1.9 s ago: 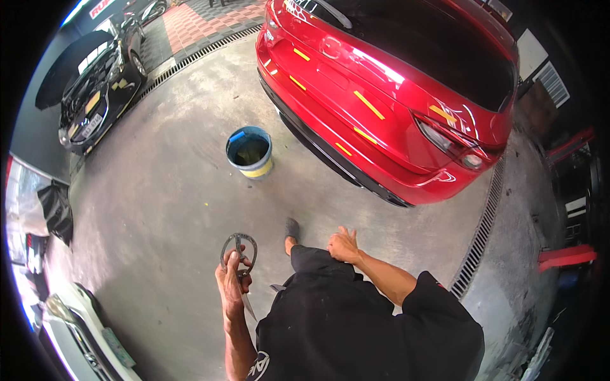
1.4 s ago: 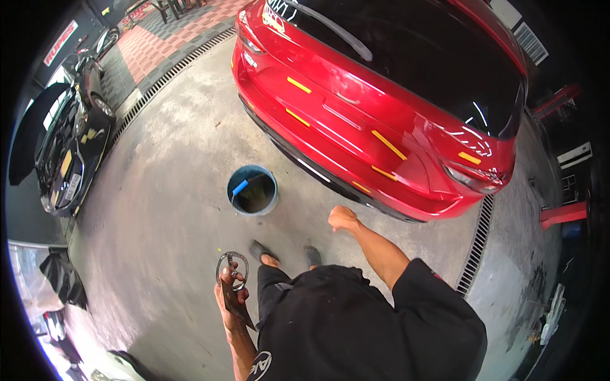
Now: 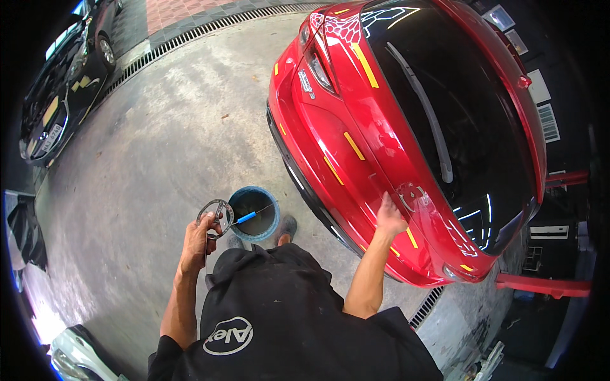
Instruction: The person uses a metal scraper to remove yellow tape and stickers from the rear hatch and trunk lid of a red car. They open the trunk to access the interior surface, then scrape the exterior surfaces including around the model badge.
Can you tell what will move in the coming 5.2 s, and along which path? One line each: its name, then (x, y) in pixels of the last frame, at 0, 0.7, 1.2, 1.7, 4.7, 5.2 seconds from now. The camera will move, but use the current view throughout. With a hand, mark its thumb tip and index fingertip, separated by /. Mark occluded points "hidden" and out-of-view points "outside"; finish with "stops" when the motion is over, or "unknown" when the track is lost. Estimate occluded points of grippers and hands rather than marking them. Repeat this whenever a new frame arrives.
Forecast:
chrome Mazda emblem: (215, 218) (189, 243) (199, 234) (218, 239) hidden hidden
metal scraper: (205, 250) (191, 283) (197, 264) (192, 258) (318, 212) (248, 246)
red car rear hatch: (400, 171) (404, 174) (408, 176) (487, 187) hidden hidden
left hand: (210, 213)/(220, 219) (182, 238)/(193, 241) (195, 228)/(203, 234) (211, 225)/(223, 235) (353, 189)/(356, 208) (310, 206)/(333, 203)
right hand: (410, 218)/(402, 198) (421, 223)/(417, 207) (427, 229)/(424, 209) (507, 289)/(488, 237) unknown

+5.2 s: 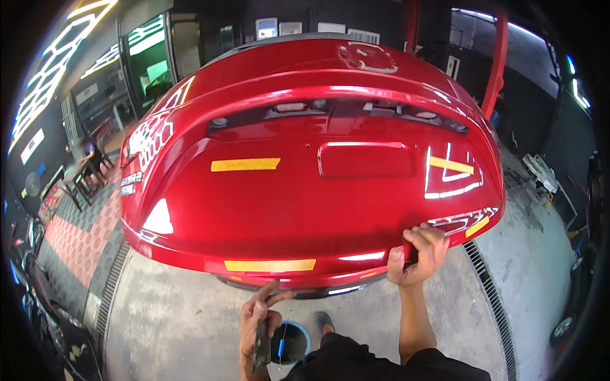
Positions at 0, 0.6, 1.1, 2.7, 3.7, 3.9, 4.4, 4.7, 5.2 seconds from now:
metal scraper: (260, 345) (282, 312) (284, 313) (285, 317) (280, 330) (289, 307) stops
red car rear hatch: (343, 81) (329, 179) (330, 185) (329, 183) (337, 186) (336, 183) (329, 184) stops
left hand: (256, 298)/(275, 284) (275, 284)/(284, 285) (277, 282)/(288, 286) (279, 285)/(289, 287) (285, 291)/(291, 297) (298, 266)/(309, 276) (282, 281)/(294, 281) (282, 278)/(290, 286) (287, 274)/(297, 285)
right hand: (388, 249)/(406, 233) (354, 262)/(360, 257) (340, 189)/(344, 179) (346, 182)/(346, 174) (327, 272)/(331, 270) (329, 212)/(348, 206) (335, 200)/(349, 191) (338, 196)/(343, 190) (336, 171)/(338, 169)

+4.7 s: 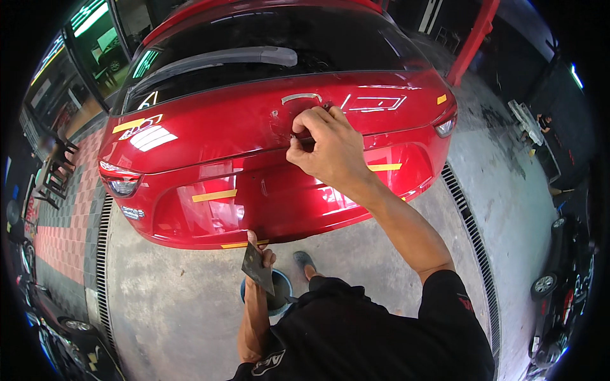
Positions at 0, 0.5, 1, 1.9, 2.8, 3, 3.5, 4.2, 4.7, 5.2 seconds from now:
metal scraper: (257, 267) (258, 269) (257, 268) (257, 266) (260, 268) (248, 267) (231, 267) (229, 268) (220, 271) (217, 265)
red car rear hatch: (292, 118) (289, 118) (291, 118) (290, 112) (280, 113) (277, 111) (266, 115) (269, 119) (280, 121) (285, 115)
left hand: (247, 237)/(257, 245) (251, 233)/(264, 243) (251, 233)/(266, 240) (250, 233)/(266, 238) (253, 232)/(274, 242) (241, 235)/(263, 242) (224, 238)/(251, 242) (226, 238)/(250, 243) (221, 241)/(239, 244) (217, 239)/(234, 245)
right hand: (296, 138)/(302, 129) (291, 105)/(294, 101) (291, 102)/(293, 96) (297, 103)/(294, 93) (304, 97)/(303, 91) (302, 97)/(302, 92) (325, 92)/(320, 79) (358, 99)/(356, 104) (315, 101)/(320, 89) (314, 99)/(319, 99)

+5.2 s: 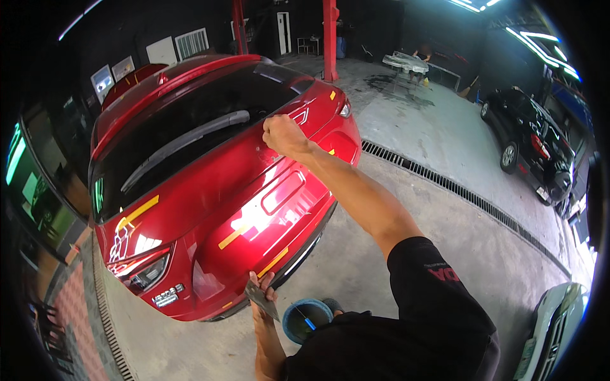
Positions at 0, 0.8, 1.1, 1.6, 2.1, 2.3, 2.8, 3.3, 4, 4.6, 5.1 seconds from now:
red car rear hatch: (246, 160) (245, 158) (240, 158) (234, 160) (237, 163) (239, 161) (237, 161) (236, 164) (239, 166) (232, 165) (241, 164)

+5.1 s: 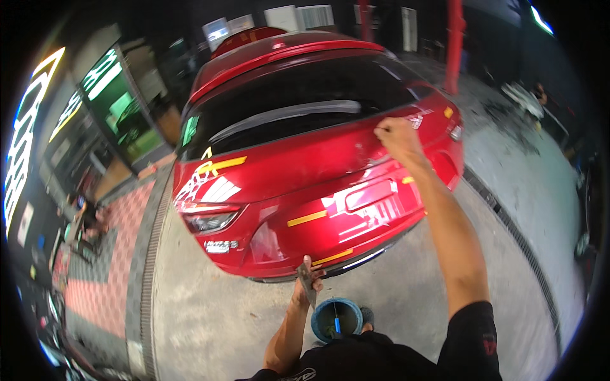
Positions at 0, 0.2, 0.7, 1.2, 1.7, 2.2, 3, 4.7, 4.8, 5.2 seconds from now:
metal scraper: (306, 284) (310, 287) (313, 288) (309, 290) (359, 284) (372, 279) hidden hidden (417, 259) (392, 264)
red car rear hatch: (338, 152) (335, 153) (339, 151) (331, 159) (310, 188) (317, 185) (355, 235) (330, 185) (329, 171) (342, 150)
left hand: (302, 259)/(319, 267) (303, 260)/(316, 267) (308, 260)/(320, 266) (308, 264)/(319, 264) (347, 259)/(354, 254) (357, 254)/(361, 251) (374, 249)/(374, 252) (394, 231)/(399, 236) (390, 231)/(394, 235) (380, 242)/(378, 247)
right hand: (375, 130)/(378, 131) (379, 130)/(383, 129) (412, 145)/(406, 148) (427, 232)/(424, 230) (466, 260)/(463, 266) (484, 202)/(488, 209) (347, 47)/(347, 46) unknown

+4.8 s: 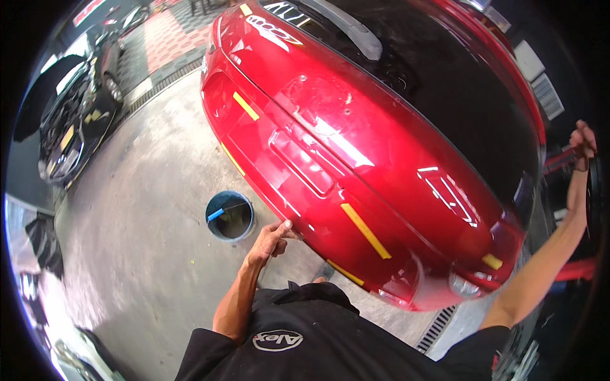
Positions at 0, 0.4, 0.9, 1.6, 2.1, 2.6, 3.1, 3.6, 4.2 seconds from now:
metal scraper: (262, 267) (242, 234) (238, 211) (233, 204) (236, 188) (241, 186) (254, 224) (253, 251) (251, 261)
red car rear hatch: (329, 116) (348, 109) (358, 110) (361, 136) (357, 114) (364, 103) (384, 116) (405, 133) (362, 83)
left hand: (285, 221)/(291, 231) (254, 206)/(262, 212) (259, 185)/(267, 198) (255, 183)/(264, 197) (257, 175)/(275, 175) (260, 178)/(277, 183) (267, 174)/(277, 186) (251, 174)/(261, 192) (213, 194)/(217, 201)

